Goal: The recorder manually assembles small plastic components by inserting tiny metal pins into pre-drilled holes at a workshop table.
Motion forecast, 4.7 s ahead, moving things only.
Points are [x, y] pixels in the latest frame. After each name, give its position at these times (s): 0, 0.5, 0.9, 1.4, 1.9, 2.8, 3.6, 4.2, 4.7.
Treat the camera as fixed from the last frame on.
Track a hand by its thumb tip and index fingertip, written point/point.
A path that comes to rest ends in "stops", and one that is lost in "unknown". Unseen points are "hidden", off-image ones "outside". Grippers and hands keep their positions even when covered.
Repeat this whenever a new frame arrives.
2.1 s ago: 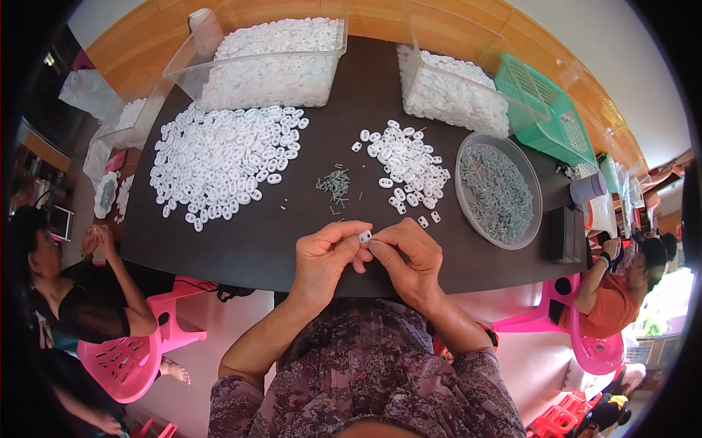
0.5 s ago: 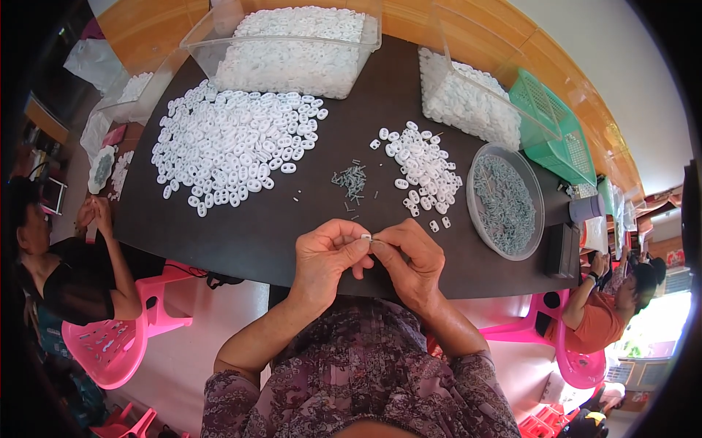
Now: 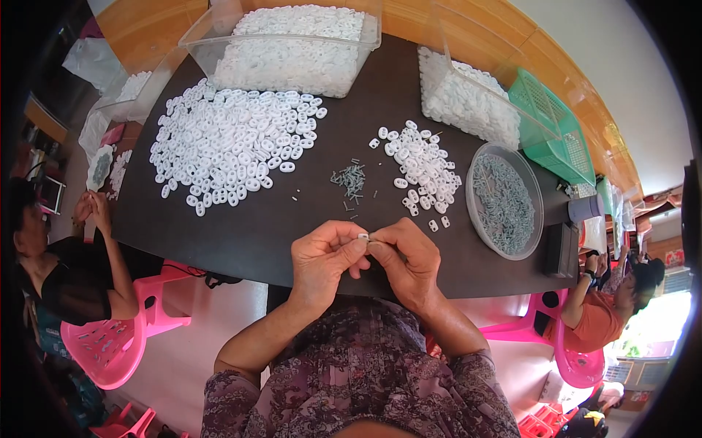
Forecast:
white oval plastic piece: [363, 235] [364, 246] [365, 240] [362, 235] [362, 229] [361, 219] [362, 231] stops
tiny metal pin: [370, 241] [370, 246] [373, 242] [372, 238] [371, 232] [369, 222] [373, 233] [370, 236] hidden
white oval plastic piece: [400, 183] [400, 183] [400, 183] [397, 183] [388, 194] [380, 229] [383, 233] [379, 231] [374, 232]
right hand: [373, 245]/[377, 240] [374, 249]/[374, 246] [386, 239]/[389, 231] [408, 192]/[407, 190] [396, 199]/[391, 187] [384, 237]/[383, 223] [386, 235]/[382, 221] [385, 234]/[382, 218] [382, 237]/[378, 224]

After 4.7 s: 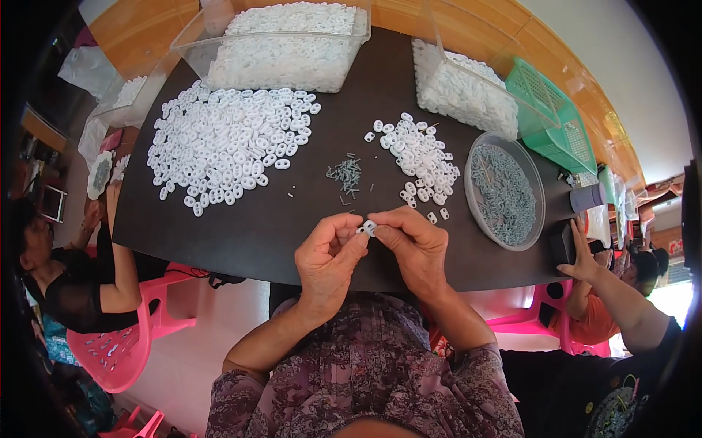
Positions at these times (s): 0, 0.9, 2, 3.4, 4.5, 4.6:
white oval plastic piece: [361, 230] [364, 237] [362, 246] [356, 247] [350, 249] [350, 250]
white oval plastic piece: [370, 227] [368, 234] [363, 238] [356, 243] [350, 247] [350, 247]
left hand: [365, 235]/[362, 221] [360, 242]/[361, 218] [355, 246]/[357, 226] [347, 249]/[349, 230] [346, 251]/[345, 234] [344, 251]/[344, 235]
right hand: [379, 231]/[374, 218] [369, 249]/[372, 221] [376, 241]/[369, 228] [351, 260]/[363, 233] [346, 262]/[355, 233] [345, 260]/[356, 233]

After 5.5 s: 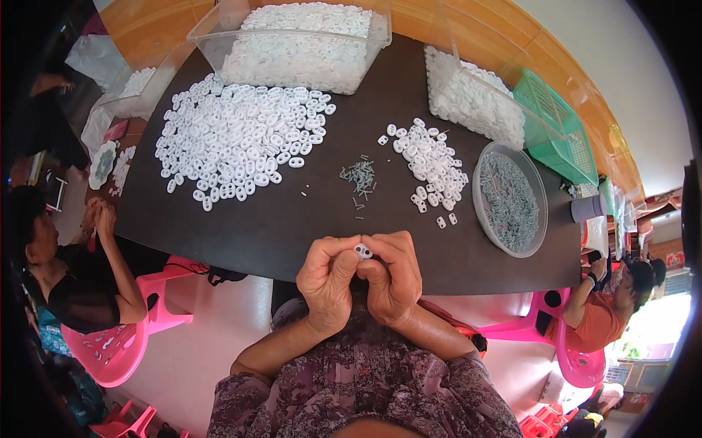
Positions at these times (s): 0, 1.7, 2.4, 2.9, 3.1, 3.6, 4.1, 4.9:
white oval plastic piece: [422, 207] [422, 207] [413, 215] [373, 241] [372, 241] [335, 230] [335, 230] [355, 237]
tiny metal pin: [359, 218] [359, 218] [359, 218] [359, 218] [359, 218] [359, 218] [360, 226] [363, 239]
left hand: [353, 255]/[354, 242] [342, 222]/[343, 210] [358, 234]/[360, 224] [368, 243]/[373, 238] [366, 242]/[369, 237] [329, 226]/[333, 230] [334, 231]/[337, 220] [355, 236]/[356, 236]
right hand: [354, 260]/[368, 238] [439, 198]/[441, 196] [417, 221]/[425, 219] [382, 245]/[382, 241] [379, 246]/[376, 240] [375, 224]/[374, 216] [370, 222]/[370, 220] [371, 242]/[370, 232]

